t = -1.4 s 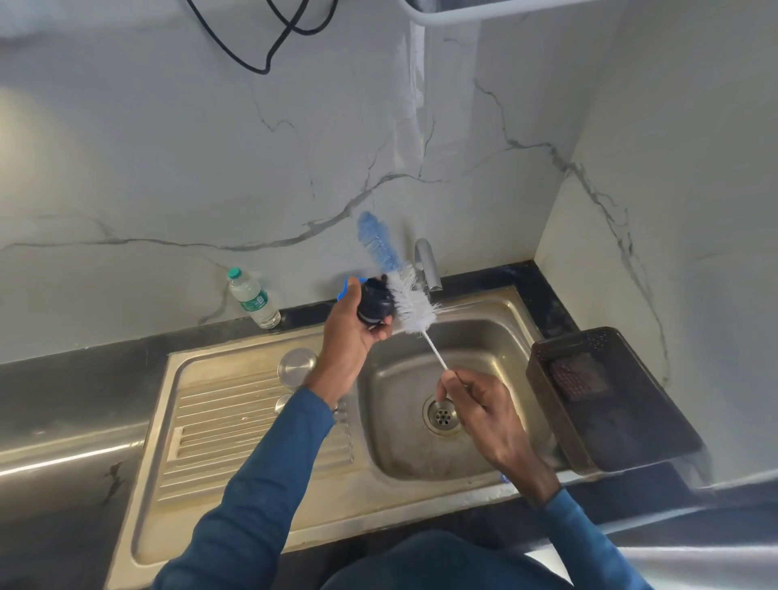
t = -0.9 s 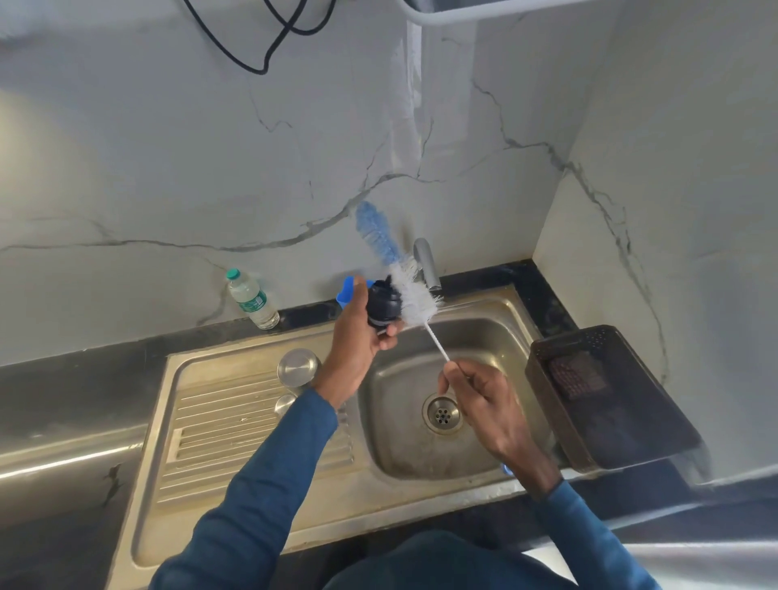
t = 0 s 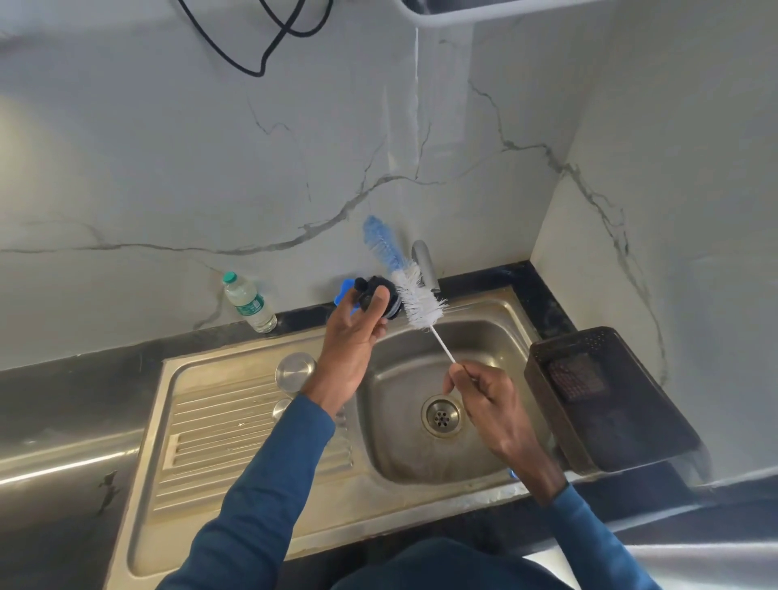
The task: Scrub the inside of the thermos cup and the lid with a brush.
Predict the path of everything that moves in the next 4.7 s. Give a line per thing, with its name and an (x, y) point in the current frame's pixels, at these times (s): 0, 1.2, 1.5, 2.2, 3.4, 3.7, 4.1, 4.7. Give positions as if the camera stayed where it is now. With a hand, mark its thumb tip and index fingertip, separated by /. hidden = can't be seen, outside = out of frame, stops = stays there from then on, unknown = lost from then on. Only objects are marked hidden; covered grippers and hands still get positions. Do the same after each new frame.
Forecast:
black thermos lid: (381, 296) (394, 302) (397, 307) (384, 291) (387, 285) (399, 308) (397, 297) (383, 290)
blue and white bottle brush: (429, 324) (433, 305) (425, 306) (424, 297) (431, 318) (436, 309) (437, 319) (435, 323)
left hand: (391, 289)/(388, 290) (413, 309)/(404, 297) (400, 300)/(411, 297) (401, 299)/(403, 282) (402, 286)/(384, 273) (417, 308)/(398, 296) (407, 301)/(405, 286) (397, 290)/(393, 281)
right hand: (457, 367)/(451, 393) (458, 347)/(449, 379) (448, 340)/(434, 373) (450, 330)/(437, 364) (447, 348)/(438, 373) (449, 336)/(437, 365) (451, 346)/(437, 373) (452, 354)/(438, 383)

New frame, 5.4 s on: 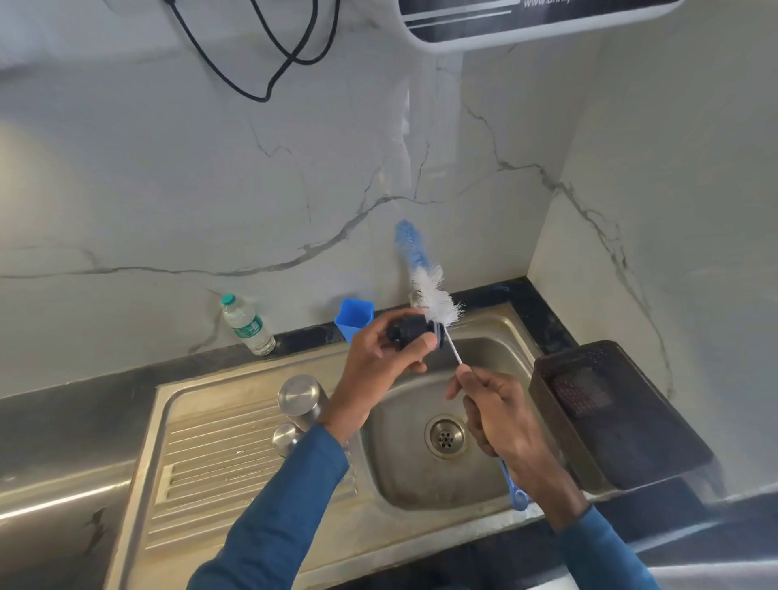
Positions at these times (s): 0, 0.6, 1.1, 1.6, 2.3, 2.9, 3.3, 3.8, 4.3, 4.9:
black thermos lid: (413, 331) (433, 340) (451, 335) (451, 341) (471, 349) (433, 358) (339, 360) (255, 377) (260, 438) (270, 450)
blue and white bottle brush: (450, 339) (464, 329) (475, 325) (472, 340) (487, 338) (443, 329) (373, 342) (337, 359) (334, 371) (342, 375)
left hand: (428, 338)/(423, 316) (446, 355)/(440, 319) (456, 354)/(442, 298) (450, 352)/(448, 318) (465, 363)/(455, 330) (438, 381)/(429, 334) (351, 384)/(336, 339) (265, 396)/(246, 359) (255, 456)/(253, 428) (263, 471)/(261, 434)
right hand: (465, 367)/(453, 399) (472, 341)/(447, 364) (473, 342)/(459, 359) (476, 329)/(455, 350) (482, 329)/(477, 355) (445, 338)/(429, 370) (387, 348)/(362, 373) (341, 373)/(328, 396) (332, 389)/(316, 405) (337, 395)/(327, 404)

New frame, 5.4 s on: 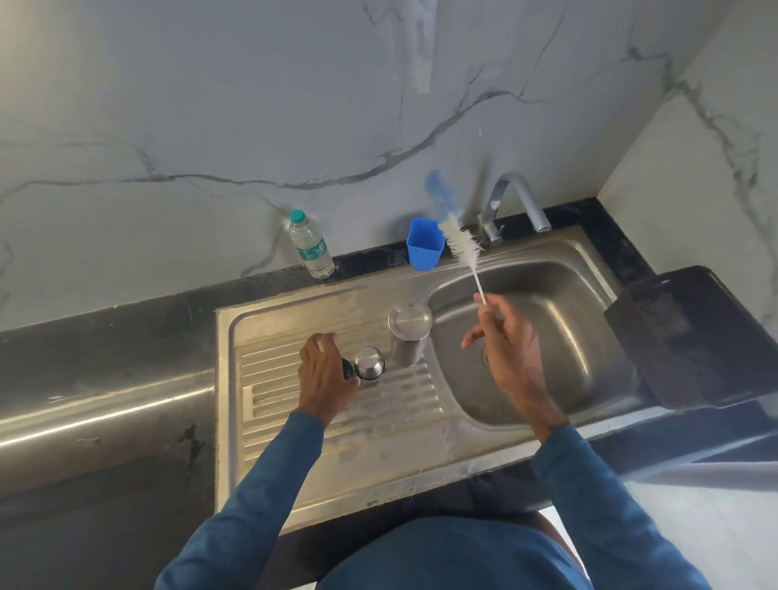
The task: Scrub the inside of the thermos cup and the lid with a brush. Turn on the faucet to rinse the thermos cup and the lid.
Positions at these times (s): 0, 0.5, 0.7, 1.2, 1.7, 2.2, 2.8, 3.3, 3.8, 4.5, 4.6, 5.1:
blue and white bottle brush: (477, 280) (514, 184) (497, 185) (474, 192) (479, 193) (488, 184) stops
steel thermos cup: (408, 332) (408, 332) (408, 332) (408, 332) (408, 332) (408, 332) (419, 327) (548, 271) (545, 312) (536, 287) (535, 287) (530, 289)
left hand: (354, 382)/(334, 341) (389, 272)/(389, 255) (401, 258)/(403, 247) (400, 251)/(405, 244) (395, 257)/(399, 241) (390, 272)/(387, 261) (389, 296)/(395, 308) (499, 261)/(492, 265) (582, 288)/(562, 261) (496, 229)/(494, 222) (491, 230)/(493, 225) (481, 236)/(483, 243)
right hand: (487, 308)/(473, 300) (542, 179)/(536, 174) (525, 173)/(518, 160) (490, 191)/(478, 180) (494, 192)/(485, 183) (455, 220)/(448, 203) (413, 348)/(413, 302) (609, 280)/(599, 275) (530, 314)/(535, 292) (521, 287)/(519, 265) (522, 288)/(519, 267) (516, 291)/(515, 267)

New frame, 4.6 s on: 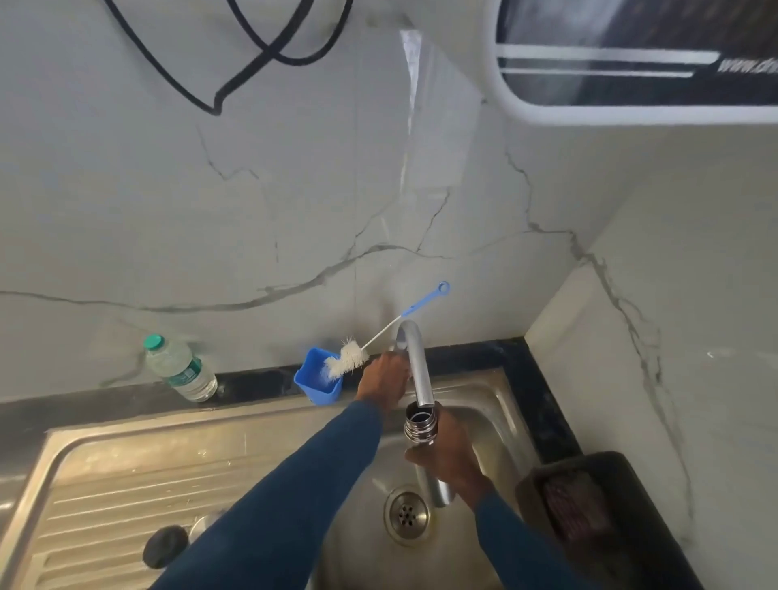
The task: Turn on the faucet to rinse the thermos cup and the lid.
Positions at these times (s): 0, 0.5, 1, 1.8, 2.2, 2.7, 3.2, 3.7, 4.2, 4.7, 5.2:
steel thermos cup: (429, 457) (422, 459) (413, 469) (415, 471) (414, 486) (406, 513) (404, 506) (407, 478) (413, 480) (404, 492) (404, 507)
left hand: (394, 373)/(399, 366) (384, 377)/(385, 385) (398, 398)/(402, 403) (394, 401)/(410, 421) (407, 414)/(418, 434) (401, 436)/(409, 454) (387, 438)/(399, 435) (376, 435)/(384, 433) (376, 445)/(387, 443) (387, 449)/(399, 450) (405, 438)/(415, 440)
right hand: (412, 458)/(416, 426) (404, 460)/(411, 426) (398, 461)/(406, 438) (402, 462)/(417, 429) (398, 470)/(418, 433) (391, 452)/(387, 463) (381, 471)/(404, 425) (385, 453)/(412, 408) (394, 455)/(423, 409) (389, 447)/(413, 412) (402, 445)/(392, 449)

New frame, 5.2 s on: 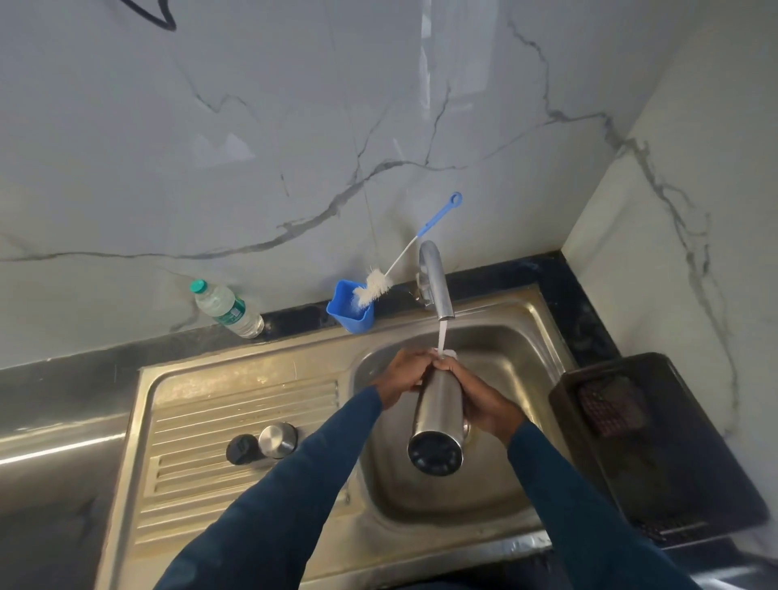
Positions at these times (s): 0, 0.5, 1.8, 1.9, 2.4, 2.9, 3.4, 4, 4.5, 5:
steel thermos cup: (439, 415) (437, 408) (445, 384) (447, 379) (448, 382) (447, 384) (435, 407) (439, 402) (430, 374) (428, 364)
left hand: (433, 354)/(444, 355) (431, 355)/(438, 360) (407, 350)/(418, 348) (408, 349)/(419, 348) (413, 344)/(424, 343) (419, 342)/(429, 337) (428, 350)/(441, 348) (425, 357)/(434, 354) (461, 371)/(451, 343) (460, 359)/(450, 342)
right hand: (430, 360)/(424, 366) (431, 358)/(422, 360) (423, 364)/(445, 321) (424, 364)/(447, 321) (427, 357)/(450, 316) (427, 356)/(440, 323) (438, 351)/(436, 352) (441, 346)/(428, 351) (447, 327)/(443, 344) (438, 322)/(444, 331)

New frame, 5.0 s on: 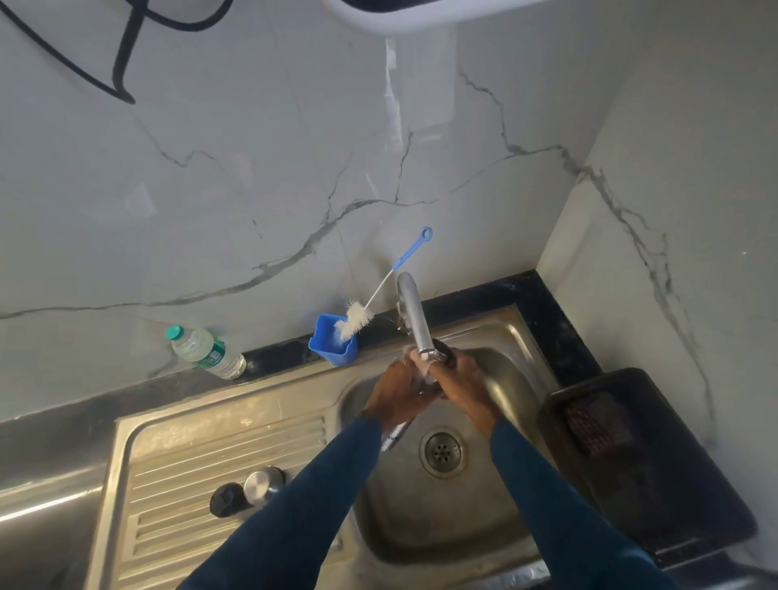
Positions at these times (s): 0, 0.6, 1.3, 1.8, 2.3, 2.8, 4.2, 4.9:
steel thermos cup: (413, 395) (432, 366) (418, 391) (418, 373) (424, 394) (411, 377) (410, 369) (421, 393)
left hand: (445, 387)/(435, 370) (420, 383)/(403, 364) (415, 379)/(435, 392) (404, 366)/(434, 377) (412, 376)/(431, 393) (405, 353)/(433, 371) (395, 348)/(430, 365) (402, 347)/(427, 368)
right hand: (420, 352)/(427, 360) (475, 337)/(476, 348) (414, 343)/(425, 315) (412, 362)/(424, 344) (412, 344)/(431, 323) (405, 378)/(416, 347) (414, 379)/(423, 349) (401, 328)/(406, 328)

